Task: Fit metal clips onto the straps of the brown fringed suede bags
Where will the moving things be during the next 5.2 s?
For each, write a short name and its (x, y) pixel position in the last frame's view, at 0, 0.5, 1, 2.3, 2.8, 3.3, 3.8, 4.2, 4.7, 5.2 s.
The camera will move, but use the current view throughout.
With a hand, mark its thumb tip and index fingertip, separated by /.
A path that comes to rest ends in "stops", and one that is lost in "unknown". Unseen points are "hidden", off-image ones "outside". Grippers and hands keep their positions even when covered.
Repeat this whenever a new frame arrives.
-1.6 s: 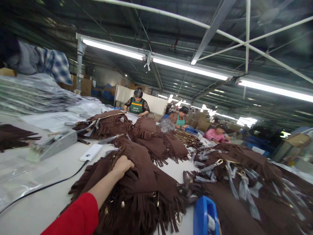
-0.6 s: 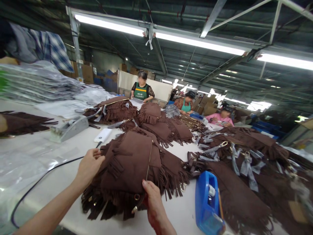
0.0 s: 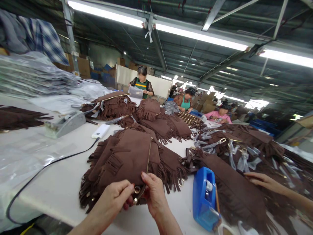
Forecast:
left hand: (137, 186)/(133, 198) (151, 197)/(148, 204) (157, 201)/(151, 209) (156, 202)/(151, 210) (157, 203)/(151, 211) (157, 203)/(155, 211) (156, 202)/(153, 211) stops
right hand: (143, 173)/(145, 180) (150, 181)/(147, 190) (157, 214)/(151, 219) (155, 218)/(154, 225) (158, 214)/(153, 218) (154, 213)/(149, 212) (153, 212)/(149, 219) (154, 214)/(151, 220) (155, 218)/(153, 225) (154, 209)/(146, 221)

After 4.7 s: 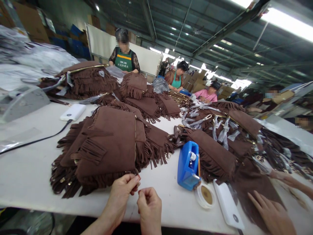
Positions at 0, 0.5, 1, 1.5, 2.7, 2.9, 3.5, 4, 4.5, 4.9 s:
left hand: (140, 176)/(138, 184) (140, 177)/(137, 184) (139, 177)/(137, 184) (142, 177)/(140, 182) (141, 178)/(140, 181) (141, 178)/(141, 182) (141, 179)/(137, 180) (139, 178)/(137, 181) (139, 180)/(139, 179) (138, 182)/(141, 179)
right hand: (141, 190)/(139, 195) (139, 183)/(131, 194) (139, 186)/(135, 195) (141, 191)/(136, 199) (138, 185)/(134, 190) (138, 185)/(133, 192) (136, 187)/(132, 190) (138, 186)/(137, 191) (140, 186)/(140, 191) (141, 189)/(140, 194)

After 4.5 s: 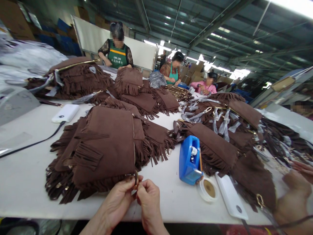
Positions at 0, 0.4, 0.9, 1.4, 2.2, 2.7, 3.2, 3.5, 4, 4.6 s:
left hand: (139, 180)/(139, 180) (138, 182)/(141, 179) (140, 183)/(131, 196) (141, 179)/(137, 192) (143, 177)/(142, 186) (143, 178)/(140, 188) (144, 179)/(137, 191) (143, 178)/(137, 190) (142, 180)/(135, 189) (140, 178)/(134, 189)
right hand: (140, 187)/(140, 192) (141, 190)/(140, 195) (144, 197)/(136, 203) (146, 196)/(140, 201) (143, 196)/(141, 195) (142, 192)/(135, 197) (144, 191)/(140, 199) (148, 187)/(144, 194) (146, 184)/(143, 188) (139, 183)/(140, 190)

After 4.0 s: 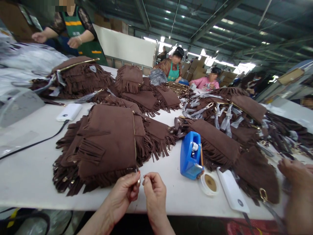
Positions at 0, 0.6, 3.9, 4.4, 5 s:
brown fringed suede bag: (109, 142) (109, 143) hidden (85, 146) (85, 146)
brown strap with metal clip: hidden hidden (171, 132) (167, 143) (160, 161)
brown strap with metal clip: hidden hidden (172, 134) (164, 146) (151, 166)
right hand: (146, 178)/(144, 182) (140, 177)/(140, 183) (174, 127)/(171, 132) unknown

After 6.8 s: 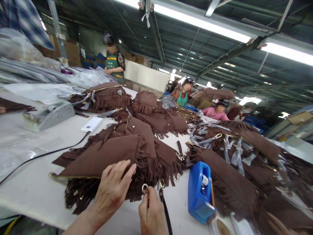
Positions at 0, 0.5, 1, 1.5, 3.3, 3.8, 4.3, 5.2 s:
brown fringed suede bag: (103, 158) (105, 157) (105, 158) (102, 159) (87, 152) outside (57, 147) (57, 147)
brown strap with metal clip: (145, 195) (138, 169) (137, 171) (136, 172) hidden hidden (75, 168) (75, 168)
brown strap with metal clip: (165, 208) (165, 208) (165, 208) (165, 208) hidden hidden hidden (161, 213)
left hand: (130, 178)/(135, 169) (132, 167)/(134, 165) (132, 167)/(134, 169) (134, 168)/(131, 172) (65, 157)/(85, 139) (47, 160)/(45, 150) unknown
right hand: (146, 196)/(142, 194) (140, 170)/(137, 169) (138, 171)/(135, 170) (137, 174)/(133, 173) unknown

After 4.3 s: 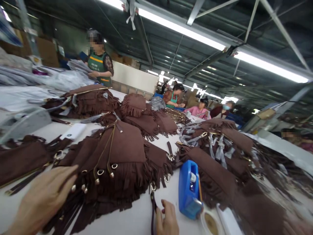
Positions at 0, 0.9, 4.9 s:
brown fringed suede bag: (123, 145) (123, 145) (107, 160)
brown strap with metal clip: hidden (147, 217) (147, 203)

